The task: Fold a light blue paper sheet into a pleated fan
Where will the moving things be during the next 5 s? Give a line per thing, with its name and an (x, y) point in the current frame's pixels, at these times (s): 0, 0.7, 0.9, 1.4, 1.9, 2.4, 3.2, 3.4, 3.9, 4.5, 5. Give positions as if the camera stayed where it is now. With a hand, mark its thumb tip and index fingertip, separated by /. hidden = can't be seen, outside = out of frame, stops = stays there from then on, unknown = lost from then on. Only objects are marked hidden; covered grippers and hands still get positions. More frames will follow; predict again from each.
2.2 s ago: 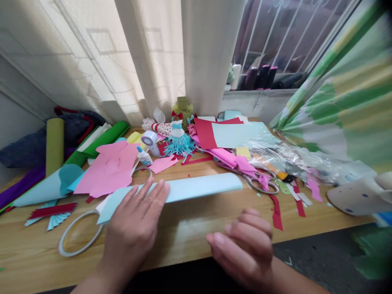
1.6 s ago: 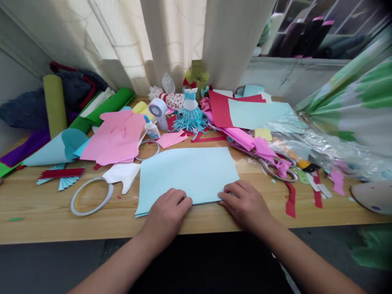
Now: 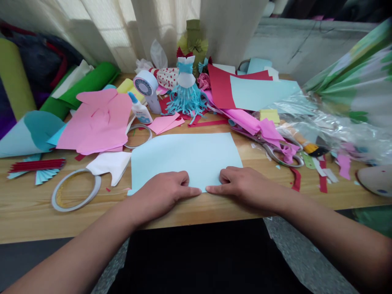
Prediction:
light blue paper sheet: (186, 161) (187, 162) (186, 162) (186, 162) (187, 163) (190, 164) (193, 165) (192, 165) (192, 165) (190, 166) (183, 186)
left hand: (202, 188)/(183, 195) (202, 189)/(184, 196) (202, 189)/(184, 196) (202, 190)/(184, 197) (183, 193)/(182, 200) (162, 198)/(164, 204) unknown
right hand: (219, 192)/(211, 191) (221, 194)/(205, 189) (221, 194)/(204, 190) (225, 198)/(213, 190) (259, 195)/(247, 188) (264, 194)/(248, 189) (268, 196)/(248, 191) (225, 207)/(214, 189) (207, 220)/(198, 191) (237, 215)/(238, 187) (213, 218)/(212, 222)

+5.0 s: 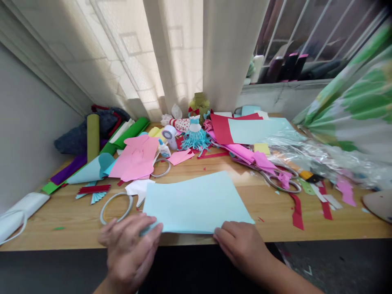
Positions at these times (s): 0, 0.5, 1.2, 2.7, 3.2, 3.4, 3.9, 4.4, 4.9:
light blue paper sheet: (195, 204) (219, 153) (200, 188) (201, 188) (202, 189) (201, 189) (201, 188) (203, 190) (204, 191)
left hand: (154, 232)/(164, 229) (213, 202)/(217, 184) (198, 213)/(198, 213) (211, 206)/(200, 215) (211, 208)/(202, 217) (205, 215)/(211, 212) (180, 219)/(194, 215) (155, 230)/(170, 225) (171, 225)/(176, 218)
right hand: (219, 235)/(219, 240) (213, 178)/(212, 184) (228, 208)/(224, 209) (222, 206)/(227, 207) (228, 216)/(216, 209) (238, 214)/(225, 207) (262, 211)/(251, 201) (259, 209)/(249, 203) (194, 214)/(196, 218)

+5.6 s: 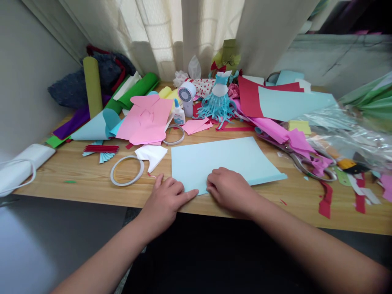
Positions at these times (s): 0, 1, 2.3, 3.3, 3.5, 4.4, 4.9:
light blue paper sheet: (222, 165) (222, 164) (221, 164) (220, 166) (219, 166) (214, 168) (220, 184)
left hand: (177, 195)/(198, 192) (180, 189)/(199, 193) (173, 198)/(191, 199) (165, 208)/(186, 203) (155, 213)/(182, 204) (154, 209)/(176, 204) (167, 209)/(175, 211)
right hand: (210, 186)/(213, 191) (211, 187)/(213, 190) (212, 193)/(198, 194) (220, 205)/(210, 195) (232, 201)/(223, 192) (280, 182)/(271, 177) (231, 223)/(228, 193)

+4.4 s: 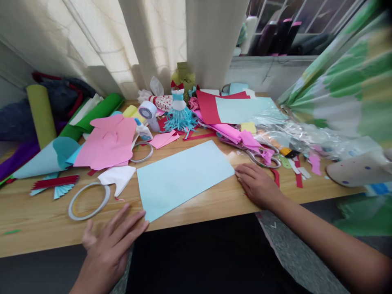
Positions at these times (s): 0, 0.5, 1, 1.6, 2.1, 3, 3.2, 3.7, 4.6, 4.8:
light blue paper sheet: (183, 178) (190, 192) (196, 107) (185, 167) stops
left hand: (124, 237)/(148, 224) (138, 232)/(147, 232) (186, 183)/(191, 163) (180, 187)/(185, 187) (183, 186)/(186, 188) (187, 185)/(193, 186) (187, 184)/(189, 190) (192, 183)/(183, 192) (193, 185)/(186, 192) (191, 186)/(190, 190)
right hand: (240, 178)/(233, 175) (203, 227)/(196, 199) (203, 152)/(201, 167) (209, 195)/(205, 197) (215, 178)/(204, 179) (209, 182)/(205, 182) (211, 182)/(205, 183) (212, 182)/(201, 184) (212, 191)/(203, 183) (221, 189)/(213, 181)

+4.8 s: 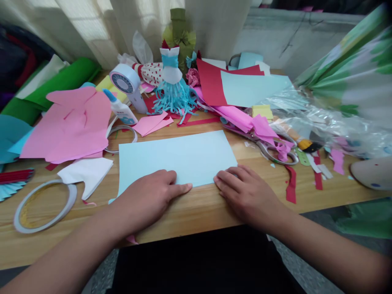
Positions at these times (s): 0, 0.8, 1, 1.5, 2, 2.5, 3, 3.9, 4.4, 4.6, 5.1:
light blue paper sheet: (176, 163) (179, 162) (179, 162) (181, 164) (182, 163) (182, 165) (169, 169) (170, 180) (180, 175) stops
left hand: (185, 189)/(184, 191) (149, 196)/(173, 193) (141, 198)/(167, 195) (113, 203)/(141, 201) unknown
right hand: (224, 191)/(214, 181) (244, 187)/(234, 179) (243, 187)/(234, 179) (244, 189)/(232, 181) (243, 189)/(234, 179) (232, 189)/(227, 175) (202, 199)/(195, 201) (200, 198)/(196, 199) (196, 199)/(195, 202) (202, 198)/(199, 201) (213, 192)/(202, 191)

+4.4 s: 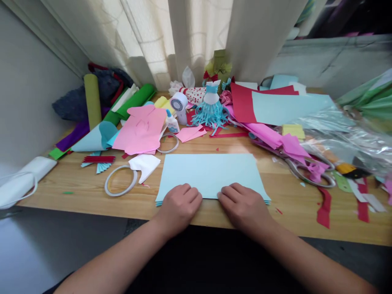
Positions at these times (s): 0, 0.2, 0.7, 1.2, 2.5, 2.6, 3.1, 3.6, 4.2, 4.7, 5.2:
left hand: (197, 197)/(197, 202) (176, 199)/(180, 200) (182, 200)/(187, 192) (197, 190)/(215, 192) (194, 195)/(208, 193) (188, 193)/(202, 192) (152, 198)/(169, 192) (156, 197)/(163, 194) (173, 193)/(176, 193) (167, 193)/(182, 194) (170, 191)/(177, 189)
right hand: (224, 198)/(222, 201) (229, 198)/(225, 200) (238, 195)/(229, 193) (239, 190)/(223, 193) (238, 213)/(233, 195) (247, 213)/(242, 196) (268, 214)/(262, 197) (245, 202)/(242, 194) (193, 192)/(197, 195) stops

